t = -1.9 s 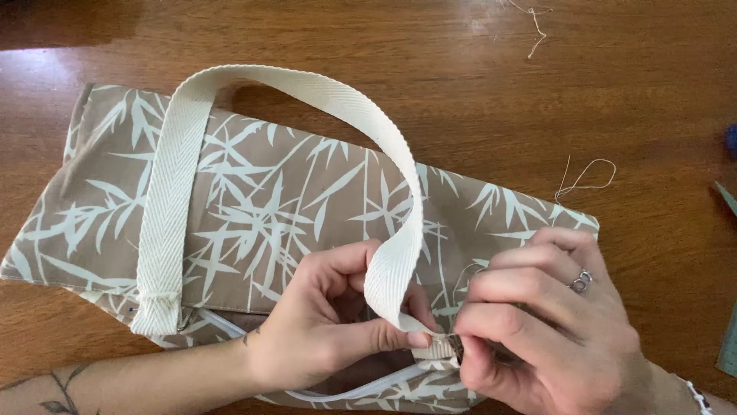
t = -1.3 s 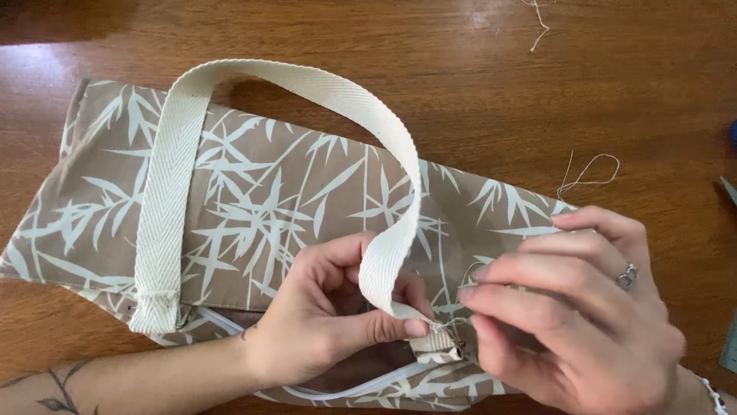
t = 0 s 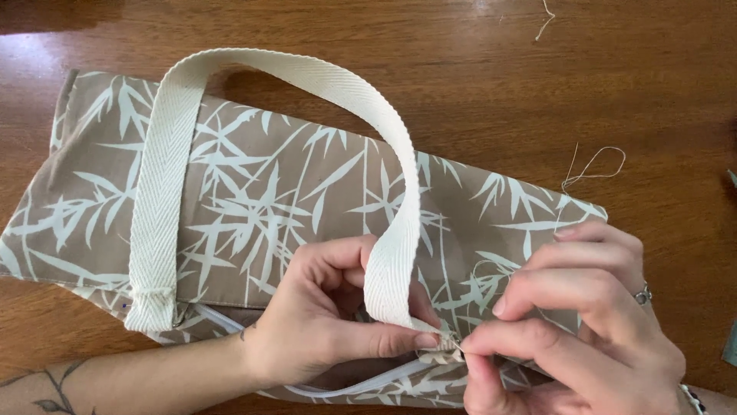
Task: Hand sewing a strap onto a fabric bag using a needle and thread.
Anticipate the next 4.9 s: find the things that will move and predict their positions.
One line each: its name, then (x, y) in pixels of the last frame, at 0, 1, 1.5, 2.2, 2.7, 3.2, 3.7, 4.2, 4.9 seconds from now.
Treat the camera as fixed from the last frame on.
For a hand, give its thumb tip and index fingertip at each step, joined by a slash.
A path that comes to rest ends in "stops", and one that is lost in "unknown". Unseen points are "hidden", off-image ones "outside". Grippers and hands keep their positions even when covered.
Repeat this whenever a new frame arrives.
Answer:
cream woven strap: (322, 75) (322, 77) (335, 75) (330, 79) (331, 81) (342, 77) (344, 80) (336, 79) (330, 77)
tan bamboo-print fabric bag: (302, 221) (302, 225) (307, 223) (306, 221) (306, 221) (308, 221) (304, 240) (303, 230) (303, 216)
left hand: (423, 351)/(410, 311) (424, 350)/(410, 313) (428, 356)/(425, 323) (421, 359)/(423, 323) (420, 359)/(423, 323) (426, 353)/(421, 321) (435, 362)/(433, 332) (433, 355)/(431, 339) (420, 350)/(426, 330)
right hand: (471, 324)/(462, 342) (464, 352)/(475, 364) (464, 348)/(451, 314) (472, 343)/(486, 330) (483, 336)/(484, 314) (582, 155)/(585, 145) (570, 175)/(559, 166) (501, 286)/(481, 289) (499, 307)/(461, 312)

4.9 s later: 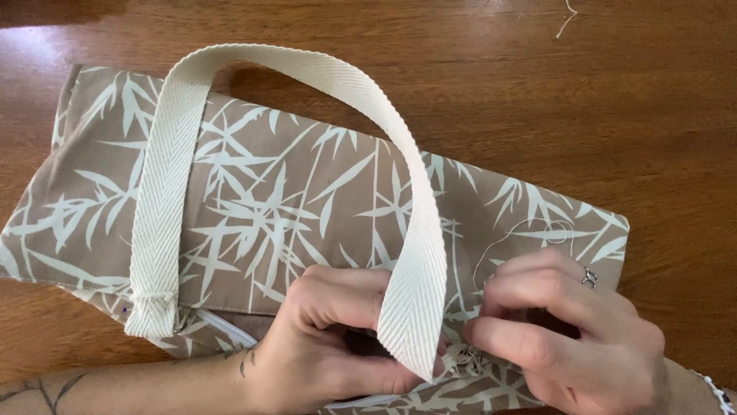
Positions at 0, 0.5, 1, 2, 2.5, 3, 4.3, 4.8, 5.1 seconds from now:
cream woven strap: (340, 78) (342, 77) (345, 78) (347, 77) (351, 77) (348, 77) (354, 81) (356, 76) (362, 89)
tan bamboo-print fabric bag: (307, 226) (309, 225) (312, 225) (312, 225) (314, 227) (313, 225) (312, 230) (314, 231) (316, 239)
left hand: (431, 376)/(438, 352) (432, 376)/(439, 350) (433, 377)/(437, 351) (435, 358)/(438, 332) (433, 349)/(433, 323) (427, 349)/(424, 318) (439, 349)/(420, 322) (439, 369)/(416, 344) (449, 381)/(428, 360)
right hand: (519, 331)/(475, 332) (509, 329)/(474, 331) (507, 330)/(470, 337) (531, 256)/(500, 244) (455, 362)/(463, 316) (477, 331)/(489, 333) (556, 328)/(537, 344) (504, 311)/(510, 325) (491, 314)/(493, 322)

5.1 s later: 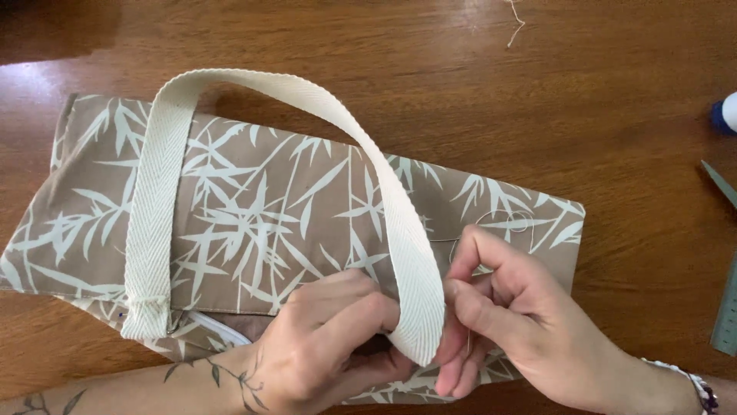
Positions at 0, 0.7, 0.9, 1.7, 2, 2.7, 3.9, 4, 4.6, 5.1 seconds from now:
cream woven strap: (322, 101) (312, 110) (314, 113) (322, 102) (309, 106) (298, 100) (307, 105) (306, 105) (304, 109) (304, 110)
tan bamboo-print fabric bag: (290, 234) (288, 240) (287, 242) (284, 247) (280, 240) (273, 228) (281, 223) (280, 223) (275, 229) (277, 229)
sewing needle with thread: (444, 240) (444, 240) (444, 240) (508, 220) (534, 211) hidden (445, 293) stops
left hand: (412, 352)/(394, 335) (404, 327)/(393, 277) (405, 328)/(394, 280) (413, 327)/(413, 269) (404, 322)/(397, 277) (398, 324)/(385, 292) (398, 330)/(378, 290) (398, 329)/(378, 289) (395, 328)/(387, 286) (397, 326)/(387, 292)
right hand: (449, 292)/(457, 302) (556, 124)/(561, 111) (555, 127)/(557, 114) (487, 256)/(475, 238) (556, 218)/(553, 207) (470, 278)/(442, 284) (439, 329)/(426, 298) (451, 308)/(425, 299) (502, 268)/(423, 301) (467, 270)/(425, 308)

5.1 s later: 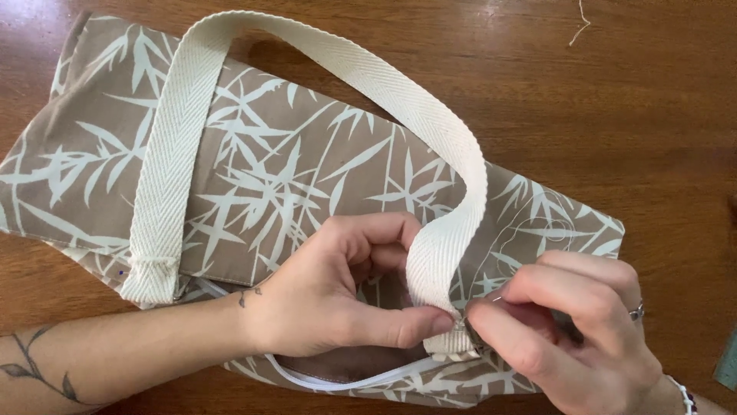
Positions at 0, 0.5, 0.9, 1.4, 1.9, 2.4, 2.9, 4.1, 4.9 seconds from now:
cream woven strap: (372, 74) (368, 74) (366, 75) (359, 62) (365, 62) (375, 60) (375, 54) (371, 59) (343, 33)
tan bamboo-print fabric bag: (317, 205) (315, 208) (314, 208) (306, 210) (311, 218) (318, 219) (317, 215) (312, 216) (301, 213)
sewing needle with thread: (489, 302) (464, 306) (458, 301) hidden hidden hidden hidden hidden hidden
left hand: (444, 330)/(432, 291) (444, 326)/(436, 292) (442, 323)/(437, 289) (447, 315)/(429, 281) (439, 309)/(429, 276) (444, 304)/(442, 265) (446, 302)/(431, 275) (473, 329)/(470, 283) (440, 322)/(444, 299)
right hand: (518, 278)/(468, 313) (481, 296)/(464, 308) (484, 309)/(469, 301) outside/(461, 413) outside (498, 323)/(503, 289) outside/(730, 262) unknown

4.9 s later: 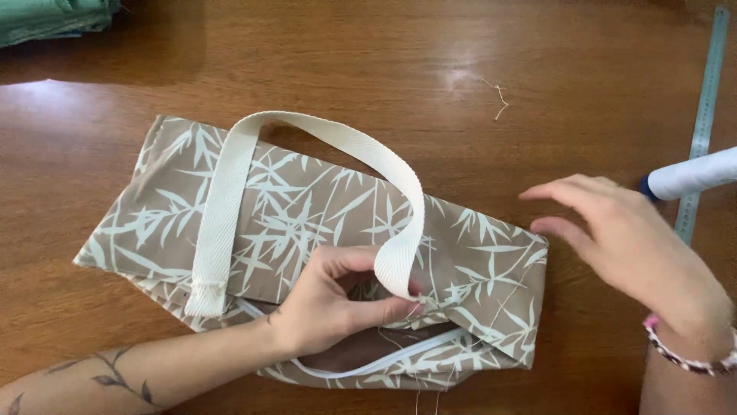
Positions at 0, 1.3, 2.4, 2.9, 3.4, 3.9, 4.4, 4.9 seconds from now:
cream woven strap: (346, 138) (368, 137) (368, 142) (368, 143) (366, 147) (372, 153) (367, 156) (364, 156)
tan bamboo-print fabric bag: (322, 244) (346, 214) (343, 217) (344, 218) (338, 228) (339, 236) (334, 239) (335, 244)
sewing needle with thread: hidden hidden (442, 325) (439, 323) (433, 310) (433, 302) (537, 195) hidden
left hand: (416, 310)/(418, 294) (393, 286)/(379, 318) (397, 292)/(384, 321) (397, 299)/(389, 321) (417, 301)/(408, 288) (427, 316)/(407, 295) (421, 309)/(424, 288) (419, 304)/(425, 286)
right hand: (534, 228)/(526, 197) (446, 342)/(455, 346) (438, 342)/(455, 358) (431, 332)/(452, 348) (478, 278)/(464, 287) (435, 293)/(435, 299) (551, 181)/(538, 186) (627, 149)/(624, 150)

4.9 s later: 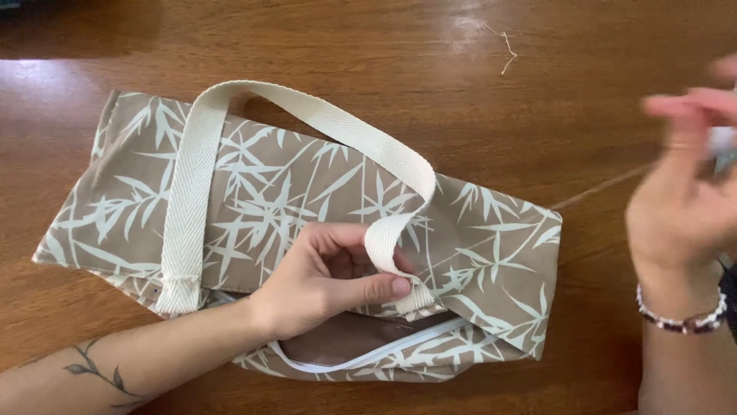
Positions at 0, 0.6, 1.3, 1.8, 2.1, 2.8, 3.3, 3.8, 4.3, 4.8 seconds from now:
tan bamboo-print fabric bag: (306, 227) (306, 225) (303, 224) (303, 220) (308, 216) (311, 197) (304, 201) stops
left hand: (403, 291)/(411, 270) (403, 294)/(409, 272) (401, 290)/(400, 273) (406, 305)/(413, 284) (410, 331)/(417, 304) (351, 297)/(371, 333) (360, 309)/(374, 334) (366, 307)/(379, 332) (379, 308)/(379, 331) (376, 310)/(380, 330)
right hand: (658, 97)/(654, 99) (429, 294)/(426, 272) (569, 129)/(579, 155) (561, 135)/(569, 151) (559, 173)/(535, 166) (426, 316)/(452, 310) (424, 319)/(443, 313) (426, 307)/(436, 310) (424, 304)/(440, 312) (422, 311)/(438, 310)

